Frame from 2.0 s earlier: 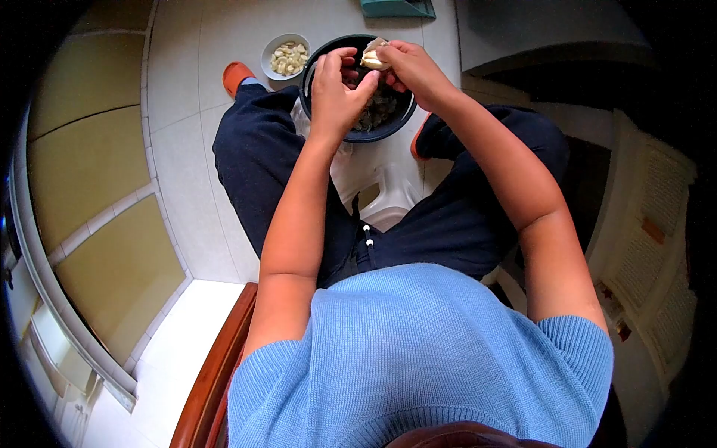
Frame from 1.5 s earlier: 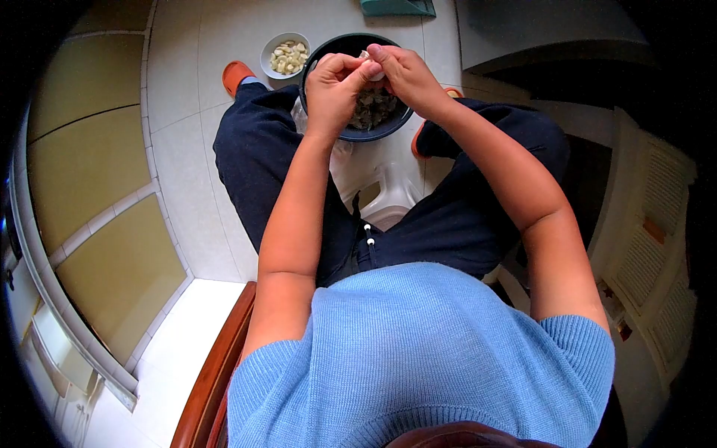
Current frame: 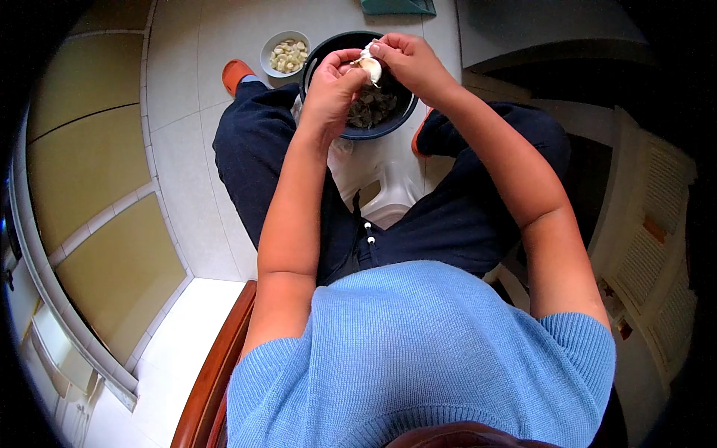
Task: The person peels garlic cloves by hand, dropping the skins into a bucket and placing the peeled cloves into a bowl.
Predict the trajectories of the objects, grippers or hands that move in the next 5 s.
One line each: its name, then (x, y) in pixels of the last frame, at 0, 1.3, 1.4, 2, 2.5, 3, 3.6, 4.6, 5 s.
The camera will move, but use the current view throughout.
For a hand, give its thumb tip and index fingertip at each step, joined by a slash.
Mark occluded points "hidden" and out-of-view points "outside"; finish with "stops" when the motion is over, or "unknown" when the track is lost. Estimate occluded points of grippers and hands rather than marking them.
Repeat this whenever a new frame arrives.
cluster of garlic cloves: (370, 66) (358, 56) (359, 54) (368, 58) (363, 57) (350, 56) (358, 66) (357, 58) (359, 72)
left hand: (368, 70)/(364, 56) (357, 59)/(361, 48) (357, 57)/(361, 46) (375, 65)/(367, 50) (362, 58)/(358, 48) (332, 49)/(346, 43) (346, 55)/(361, 44) (351, 52)/(343, 48) (362, 54)/(358, 68)
right hand: (371, 47)/(371, 58) (370, 54)/(365, 57) (369, 54)/(363, 55) (373, 57)/(368, 61) (378, 57)/(361, 58) (371, 51)/(357, 49) (364, 54)/(363, 59) (362, 55)/(360, 69) (363, 80)/(366, 82)

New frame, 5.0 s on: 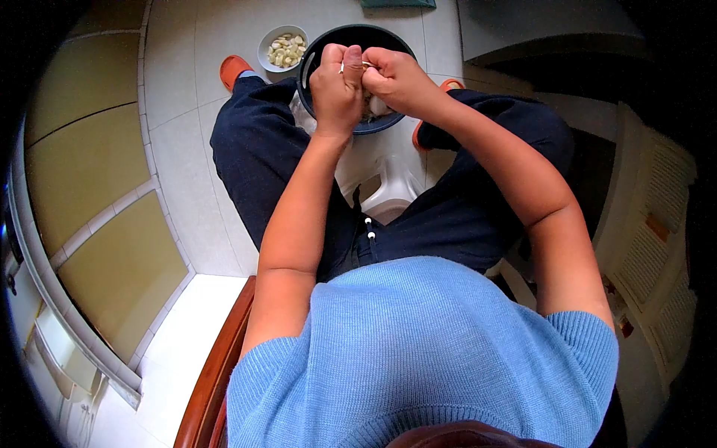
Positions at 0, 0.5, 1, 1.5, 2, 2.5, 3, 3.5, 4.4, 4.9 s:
cluster of garlic cloves: (356, 65) (358, 57) (357, 57) (335, 61) hidden hidden hidden hidden hidden hidden
left hand: (359, 47)/(356, 61) (348, 37)/(348, 52) (343, 38)/(350, 51) (321, 40)/(332, 44) (359, 85)/(360, 78) (372, 100)/(369, 96) (369, 84)/(369, 75) (375, 94)/(373, 87) (372, 104)/(369, 98) (372, 91)/(372, 92)
right hand: (360, 74)/(365, 76) (359, 60)/(367, 77) (360, 56)/(360, 71) (378, 41)/(368, 35) (406, 17)/(393, 14) (413, 0)/(398, 2) (414, 5)/(406, 2) outside/(392, 1) (414, 8)/outside (394, 18)/(398, 13)

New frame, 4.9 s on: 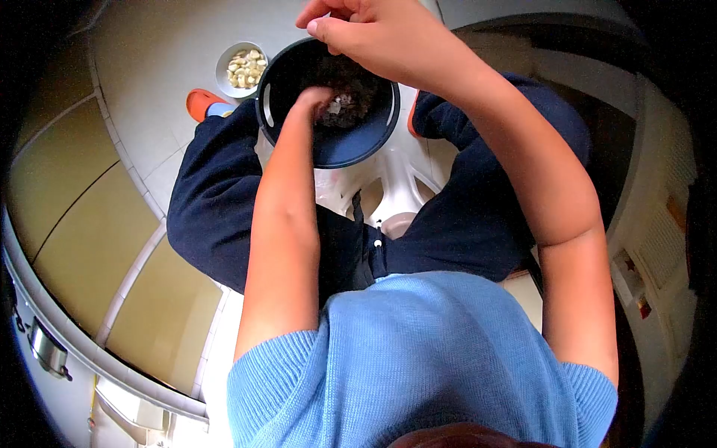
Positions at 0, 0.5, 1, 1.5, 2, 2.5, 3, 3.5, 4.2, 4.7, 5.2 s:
cluster of garlic cloves: hidden (297, 101) (298, 77) (300, 81) (302, 82) (307, 72) (332, 64) (323, 75) (321, 79) (315, 75) (299, 106)
left hand: (346, 86)/(347, 85) (290, 76)/(290, 69) (292, 85)/(291, 69) (293, 89)/(285, 79) (285, 79)/(295, 82) (298, 82)/(305, 85) (270, 78)/(281, 65) (321, 85)/(313, 69) (327, 89)/(314, 83) (322, 81)/(315, 75) (261, 80)/(272, 70)
right hand: (329, 38)/(333, 27) (310, 89)/(315, 89) (305, 74)/(295, 65) (305, 87)/(295, 77) (314, 77)/(295, 68) (314, 68)/(311, 69) (326, 46)/(297, 57) (321, 65)/(308, 62) (321, 71)/(315, 70) (316, 68)/(312, 68) (310, 70)/(304, 72)

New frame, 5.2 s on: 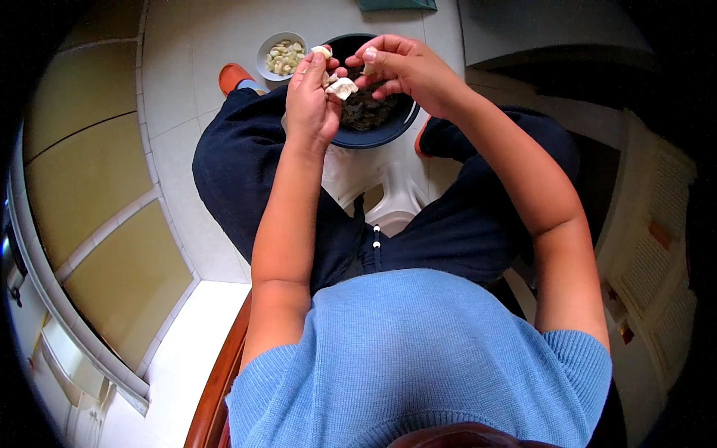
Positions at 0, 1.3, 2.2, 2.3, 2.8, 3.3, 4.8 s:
cluster of garlic cloves: (341, 86) (317, 79) hidden hidden hidden hidden hidden
left hand: (318, 54)/(327, 50) (305, 59)/(310, 48) outside outside outside (185, 9)/outside outside
right hand: (366, 54)/(358, 56) (349, 65)/(343, 64) (371, 87)/(371, 80) (392, 91)/(396, 88) (381, 128)/(385, 126) (394, 108)/(397, 102) (394, 95)/(395, 86)

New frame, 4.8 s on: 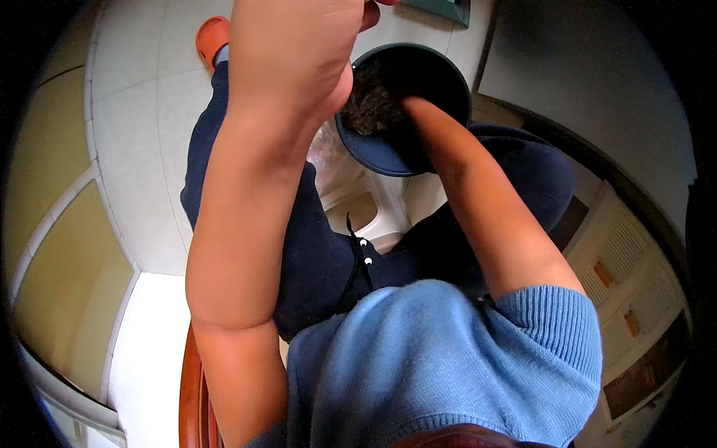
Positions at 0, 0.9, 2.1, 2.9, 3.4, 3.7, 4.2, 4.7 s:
cluster of garlic cloves: hidden (419, 107) (415, 73) (416, 88) (424, 98) (408, 78) (415, 76) (417, 78)
left hand: outside (419, 106)/(417, 92) (415, 69)/(407, 71) (428, 86)/(424, 80) (425, 81)/(431, 82) (412, 64)/(415, 63) (412, 62)/(416, 71) (432, 91)/(430, 84)
right hand: (387, 94)/(389, 85) (419, 108)/(407, 106) (411, 84)/(417, 82) (420, 96)/(417, 117) (431, 107)/(430, 124) (419, 99)/(407, 106) (424, 89)/(424, 81) (433, 75)/(427, 73)

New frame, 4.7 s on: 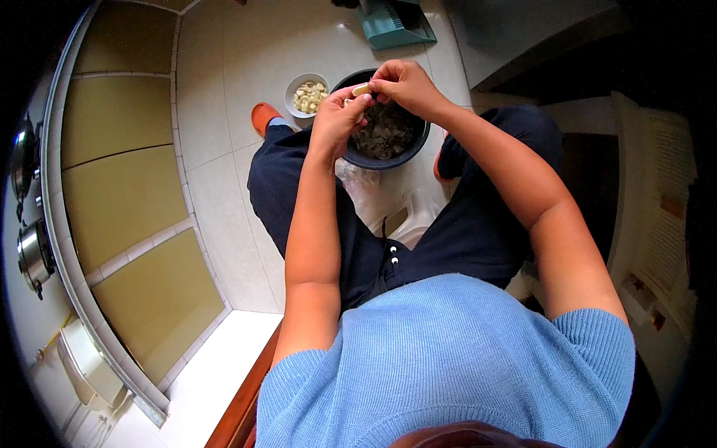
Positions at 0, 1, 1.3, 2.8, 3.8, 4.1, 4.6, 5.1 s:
cluster of garlic cloves: (361, 91) (363, 95) (359, 93) (364, 97) (356, 90) (357, 91) (341, 89) (349, 100)
left hand: (369, 93)/(374, 90) (367, 104)/(367, 92) (358, 100)/(355, 92) (360, 99)/(362, 92) (352, 92)/(355, 80) (359, 93)/(360, 80) (343, 86)/(343, 79) (341, 82)/(348, 87)
right hand: (371, 83)/(372, 84) (370, 86)/(373, 92) (372, 84)/(375, 90) (370, 73)/(368, 77) (369, 90)/(369, 88) (369, 89)/(372, 86) (382, 103)/(378, 98) (359, 103)/(356, 105)

